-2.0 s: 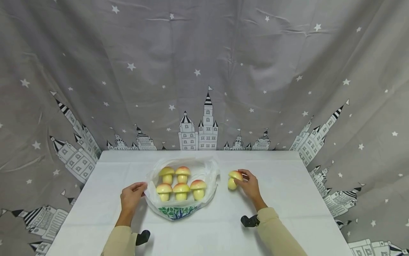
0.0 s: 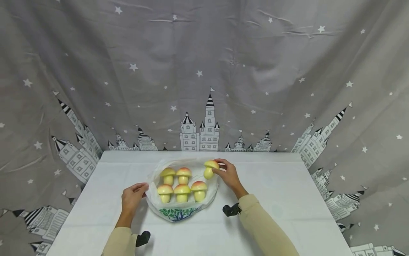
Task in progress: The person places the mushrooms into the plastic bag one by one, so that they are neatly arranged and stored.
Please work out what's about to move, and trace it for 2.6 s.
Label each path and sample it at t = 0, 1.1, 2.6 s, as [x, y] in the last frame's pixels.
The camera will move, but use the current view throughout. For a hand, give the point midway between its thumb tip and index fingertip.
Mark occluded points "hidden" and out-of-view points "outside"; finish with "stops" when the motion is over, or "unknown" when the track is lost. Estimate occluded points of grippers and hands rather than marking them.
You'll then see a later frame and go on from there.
yellow toy mushroom with a reddish cap: [210, 169] [202, 170] [200, 173]
right hand: [206, 164] [196, 166] [195, 169]

